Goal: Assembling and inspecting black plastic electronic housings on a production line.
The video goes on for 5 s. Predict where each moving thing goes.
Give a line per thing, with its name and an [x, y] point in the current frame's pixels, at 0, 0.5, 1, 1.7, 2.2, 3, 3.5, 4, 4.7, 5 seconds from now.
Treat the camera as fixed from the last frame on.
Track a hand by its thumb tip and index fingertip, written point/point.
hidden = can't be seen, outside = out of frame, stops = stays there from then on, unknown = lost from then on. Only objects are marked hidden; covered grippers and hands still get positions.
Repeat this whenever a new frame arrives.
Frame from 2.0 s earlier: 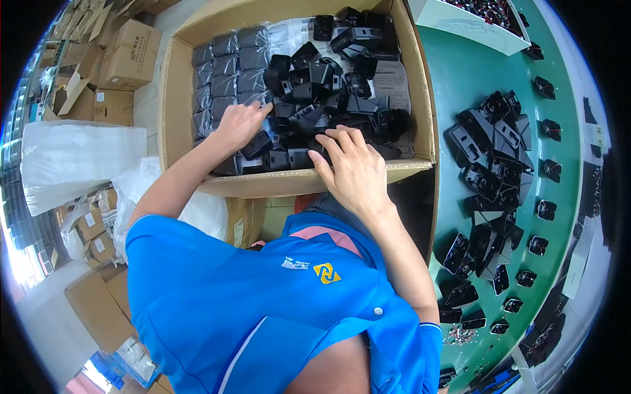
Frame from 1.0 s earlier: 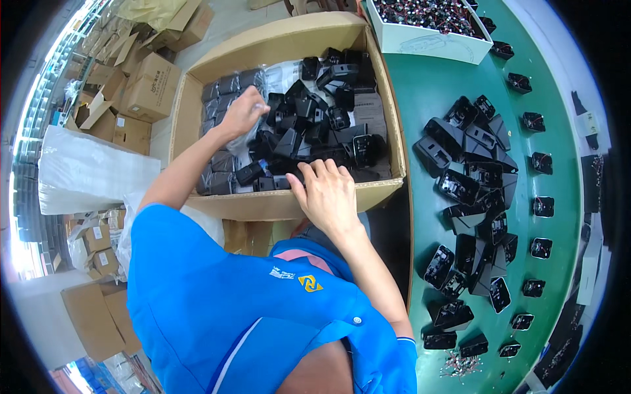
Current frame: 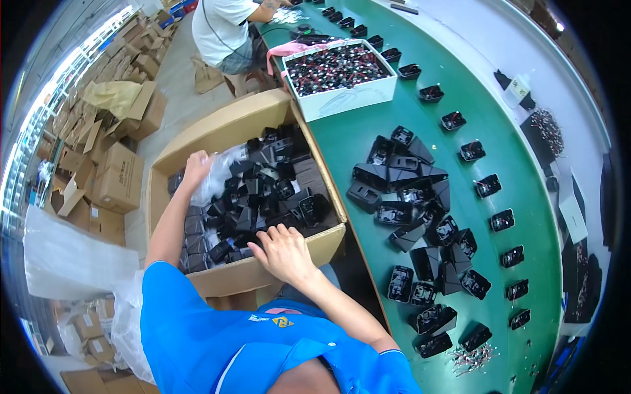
crumpled wad of clear plastic bags: [219, 169] [226, 171] [274, 240] [261, 237] [254, 233] [252, 231] [269, 239] stops
bunch of clear plastic bags: hidden hidden hidden [202, 245] [214, 219] [193, 230] [207, 215] [197, 230] [198, 205] [196, 204]
left hand: [218, 168]/[212, 168] [227, 159]/[223, 162] [289, 205]/[291, 208] [207, 262]/[207, 262] [213, 209]/[219, 206] [199, 238]/[199, 231] [200, 196]/[200, 193] [205, 215]/[208, 214] [200, 187]/[202, 185] [195, 180]/[194, 180]
right hand: [254, 242]/[267, 237] [255, 241]/[263, 224] [254, 240]/[285, 179] [276, 239]/[272, 224] [266, 228]/[268, 221] [263, 229]/[265, 222] [278, 238]/[272, 222] stops

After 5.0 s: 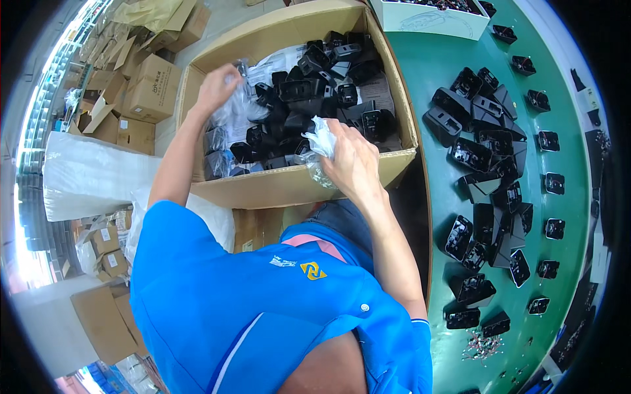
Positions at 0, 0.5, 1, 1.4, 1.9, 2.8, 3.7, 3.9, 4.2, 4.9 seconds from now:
crumpled wad of clear plastic bags: [320, 147] [318, 148] [322, 144] [325, 140] [348, 140] [327, 149] [333, 145] stops
bunch of clear plastic bags: [237, 103] [254, 87] [225, 85] [302, 89] [324, 135] hidden hidden hidden hidden hidden
clear plastic bag: hidden hidden hidden hidden [207, 165] [214, 169] [220, 166] [227, 159] [235, 137] [258, 107]
left hand: [238, 77]/[238, 77] [249, 67]/[247, 70] [243, 71]/[242, 72] [293, 83]/[294, 80] [327, 139]/[339, 120] [230, 157]/[225, 153] [216, 167]/[209, 168] [226, 161]/[217, 163] [233, 133]/[227, 135] [275, 89]/[274, 94]

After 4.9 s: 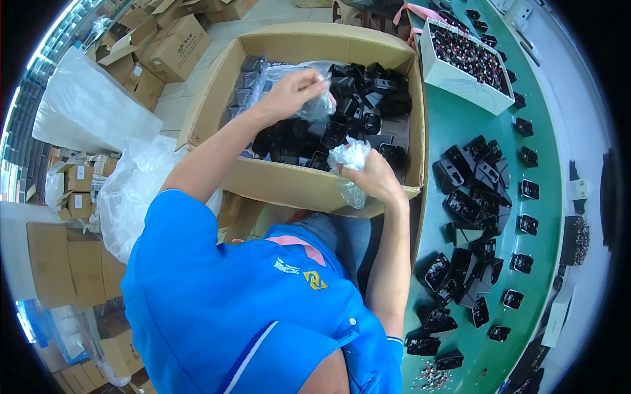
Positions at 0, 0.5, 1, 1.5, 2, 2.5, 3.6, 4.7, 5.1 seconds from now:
bunch of clear plastic bags: hidden [239, 114] [250, 104] [365, 93] [240, 100] [269, 87] [245, 95] [333, 90] [346, 75]
left hand: [318, 92]/[315, 97] [233, 124]/[240, 114] [256, 92]/[256, 88] [356, 70]/[347, 67] [247, 79]/[246, 76] [277, 69]/[278, 64] [250, 77]/[255, 68] [343, 68]/[345, 67] [346, 54]/[345, 56]

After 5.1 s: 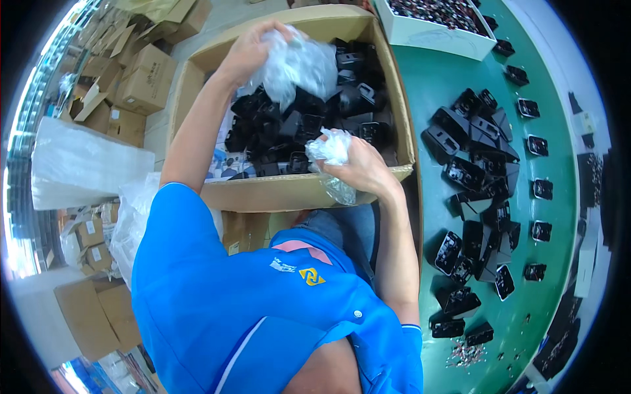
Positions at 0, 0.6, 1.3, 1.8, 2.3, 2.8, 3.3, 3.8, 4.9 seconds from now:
crumpled wad of clear plastic bags: [331, 155] [326, 155] [373, 129] [396, 131] [157, 119] hidden hidden hidden hidden
bunch of clear plastic bags: [298, 67] [222, 96] [334, 104] hidden hidden hidden hidden hidden hidden
bunch of black plastic housings: hidden hidden hidden hidden hidden hidden hidden [324, 83] [301, 80]
left hand: [289, 46]/[291, 47] [226, 82]/[225, 77] [351, 71]/[342, 74] [395, 164]/[402, 112] [158, 141]/[139, 125] [182, 223]/[173, 218] [248, 143]/[247, 126] [147, 230]/[154, 213] [280, 55]/[291, 56]
right hand: [323, 168]/[328, 154] [322, 166]/[328, 154] [348, 123]/[376, 91] [385, 134]/[391, 112] [305, 142]/[309, 107] [323, 143]/[337, 131] [312, 143]/[326, 125] [317, 129]/[342, 103] [310, 100]/[349, 62]

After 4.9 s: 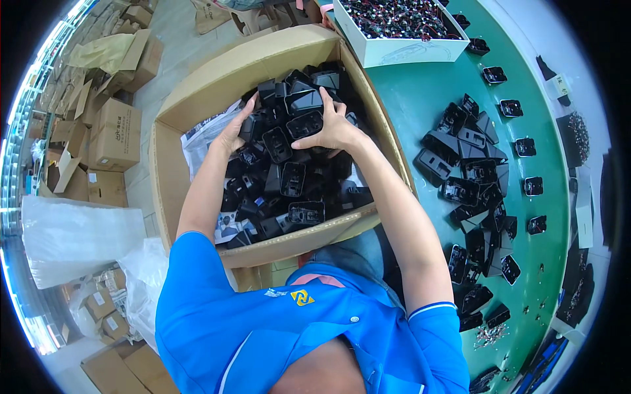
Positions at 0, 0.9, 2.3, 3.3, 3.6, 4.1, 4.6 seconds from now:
bunch of black plastic housings: [281, 123] [297, 89] [276, 89] [491, 279] [491, 261] [484, 239] [484, 239]
left hand: [253, 99]/[262, 94] [275, 74]/[294, 85] [254, 98]/[250, 71] [496, 279]/[509, 267] [499, 264]/[506, 249] [510, 196]/[515, 180] [506, 148]/[512, 134]
right hand: [296, 143]/[325, 92] [290, 117]/[323, 71] [260, 126]/[279, 69] [479, 306]/[515, 287] [479, 306]/[516, 288] [475, 298]/[509, 285] [497, 300]/[522, 285]

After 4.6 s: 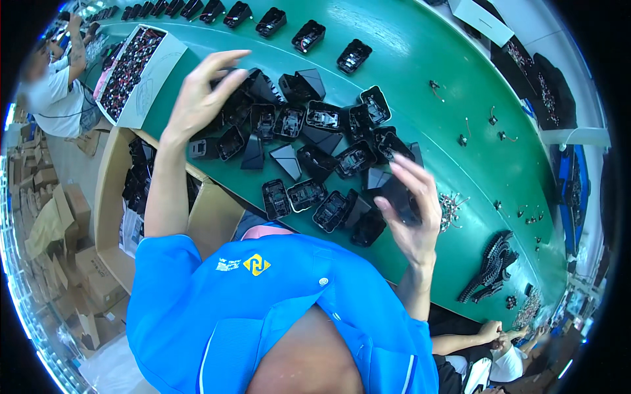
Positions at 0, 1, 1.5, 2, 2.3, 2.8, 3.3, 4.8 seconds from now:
bunch of black plastic housings: hidden [194, 209] [190, 207] [180, 196] [158, 186] [234, 83] [283, 74] [286, 76]
left hand: [244, 76]/[248, 56] [166, 219]/[167, 218] [176, 198]/[180, 186] [174, 199]/[174, 186] [151, 189]/[147, 171] [226, 85]/[229, 54] [274, 81]/[260, 51] [215, 50]/[214, 43]
right hand: [373, 195]/[385, 161] [204, 201]/[178, 168] [208, 209]/[184, 165] [190, 211]/[173, 169] [169, 201]/[151, 154] [233, 109]/[246, 36] [300, 94]/[300, 57] [371, 154]/[370, 117]

